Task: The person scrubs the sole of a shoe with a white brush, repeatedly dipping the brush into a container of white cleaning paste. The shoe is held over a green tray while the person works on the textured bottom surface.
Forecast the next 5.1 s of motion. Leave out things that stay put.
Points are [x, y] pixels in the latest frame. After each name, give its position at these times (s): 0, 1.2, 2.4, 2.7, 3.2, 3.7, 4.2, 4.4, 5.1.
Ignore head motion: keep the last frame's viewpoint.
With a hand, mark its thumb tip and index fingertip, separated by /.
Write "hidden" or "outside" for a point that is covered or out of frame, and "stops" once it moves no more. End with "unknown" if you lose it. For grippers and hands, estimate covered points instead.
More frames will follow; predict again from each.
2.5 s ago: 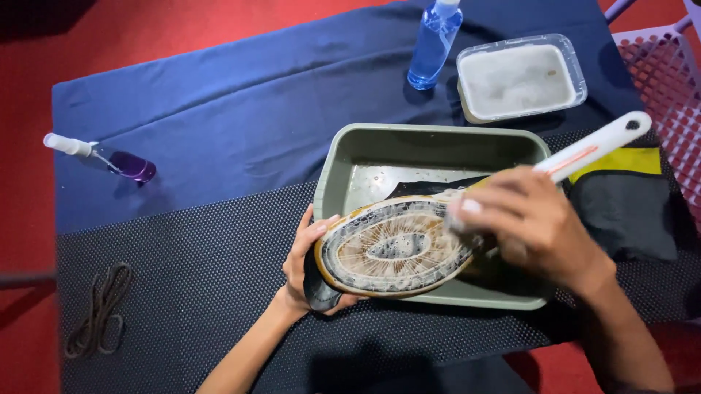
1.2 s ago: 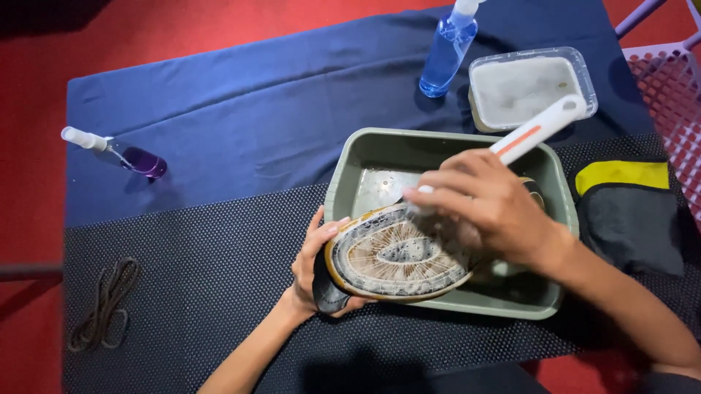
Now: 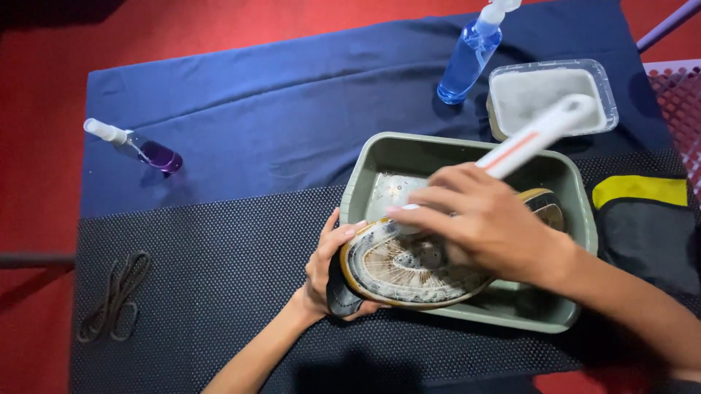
white scrub brush with orange stripe: [493, 164] [417, 175] [616, 109] [613, 111] [608, 114] [604, 115] [600, 118] [598, 116] [607, 115]
right hand: [448, 221]/[395, 211] [354, 261]/[328, 257] [593, 121]/[581, 96] [607, 123]/[577, 101] [569, 124]/[570, 101] [564, 126]/[562, 100] [562, 128]/[556, 107] [560, 124]/[555, 102] [571, 125]/[569, 104]

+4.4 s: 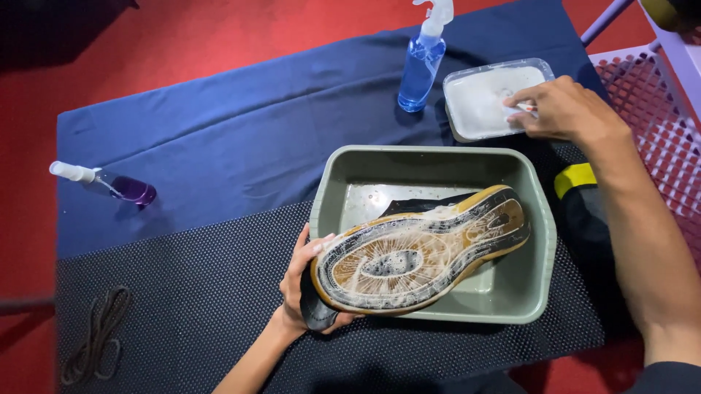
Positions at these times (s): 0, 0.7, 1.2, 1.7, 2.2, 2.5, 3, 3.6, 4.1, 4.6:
right hand: [512, 123]/[506, 102] [522, 122]/[520, 103] [522, 120]/[518, 101] [524, 124]/[521, 104] stops

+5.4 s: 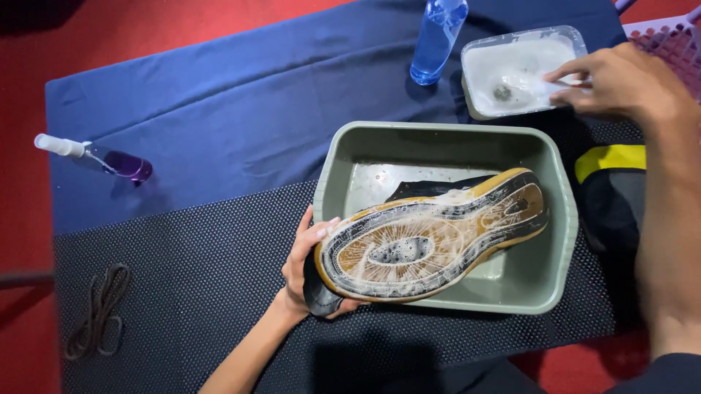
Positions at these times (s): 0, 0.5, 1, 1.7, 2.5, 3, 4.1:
white scrub brush with orange stripe: [578, 86] [623, 58] [606, 69] [635, 78] [609, 70] [605, 65] [597, 167]
black shoe with tan sole: [427, 239] [428, 229] [434, 228] [437, 217] [427, 222] [428, 232] [430, 238]
left hand: [357, 307]/[318, 238] [351, 288]/[323, 233] [356, 303]/[325, 238] [326, 255]/[331, 240] [326, 264]/[327, 241] [351, 299]/[328, 238] [360, 309]/[327, 237]
right hand: [556, 104]/[550, 77] [605, 67]/[599, 41] [592, 85]/[588, 53] [599, 80]/[609, 60] [585, 74]/[603, 48] [575, 69]/[593, 35] [576, 190]/[559, 162]

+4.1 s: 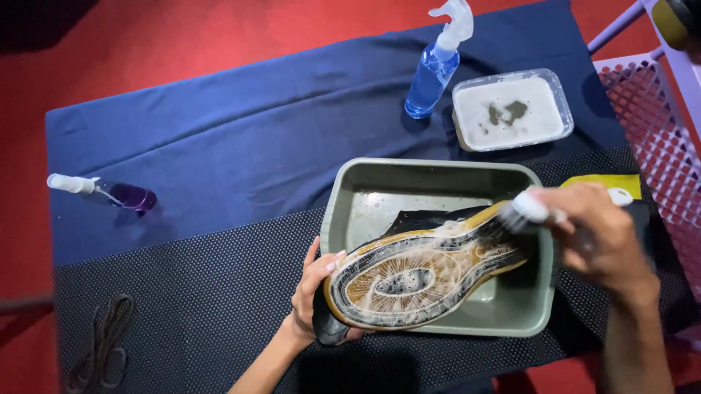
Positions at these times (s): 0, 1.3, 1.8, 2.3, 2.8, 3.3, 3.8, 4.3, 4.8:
white scrub brush with orange stripe: [572, 204] [549, 210] [510, 214] [481, 203] [486, 187] [457, 187] [421, 200] [396, 199] [399, 204]
right hand: [554, 222]/[539, 198] [506, 245]/[470, 239] [463, 264]/[432, 254] [441, 278]/[407, 241] [462, 231]/[418, 227] [415, 253]/[392, 244] [368, 263]/[348, 279] [342, 278]/[337, 288] [342, 278]/[334, 291]

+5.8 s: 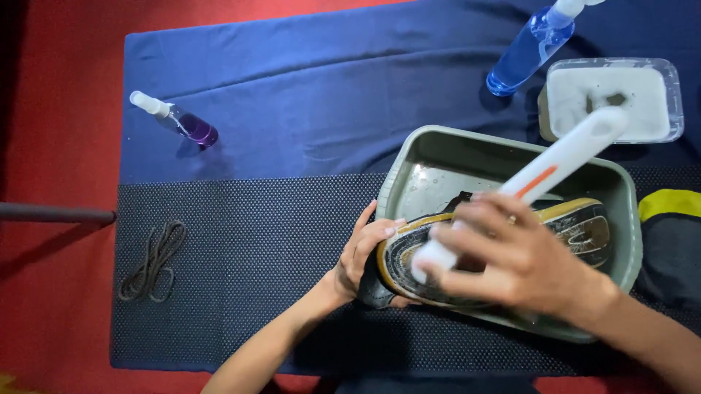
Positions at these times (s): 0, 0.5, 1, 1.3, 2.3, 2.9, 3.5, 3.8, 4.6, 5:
white scrub brush with orange stripe: [520, 192] [538, 201] [558, 204] [577, 204] [607, 203] [607, 223] [632, 222] [641, 222] [662, 241] [670, 252]
right hand: [443, 255]/[426, 266] [447, 263]/[433, 271] [466, 257]/[455, 268] [489, 256]/[472, 258] [519, 252]/[505, 241] [526, 276]/[502, 271] [554, 278]/[518, 261] [560, 269]/[539, 260] [574, 288]/[557, 279] [590, 304]/[557, 282]

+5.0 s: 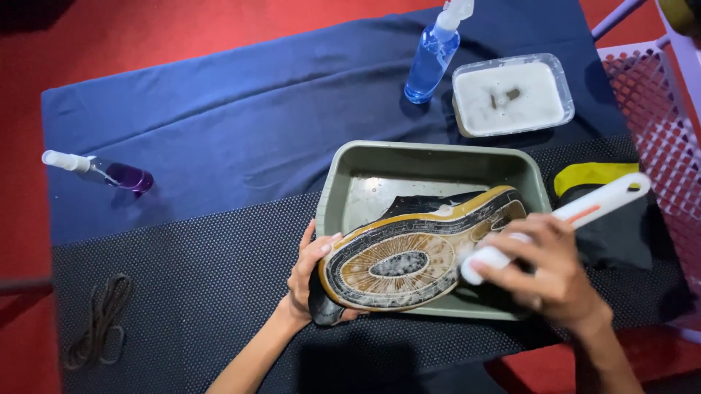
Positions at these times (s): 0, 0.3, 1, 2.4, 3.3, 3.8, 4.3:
white scrub brush with orange stripe: [559, 223] [571, 222] [554, 201] [512, 232] [492, 225] [469, 233] [440, 222]
right hand: [505, 283]/[480, 267] [511, 275]/[482, 259] [502, 243]/[473, 231] [455, 290]/[441, 297] [423, 290]/[422, 300] [400, 306]/[389, 314] [359, 315]/[375, 308]

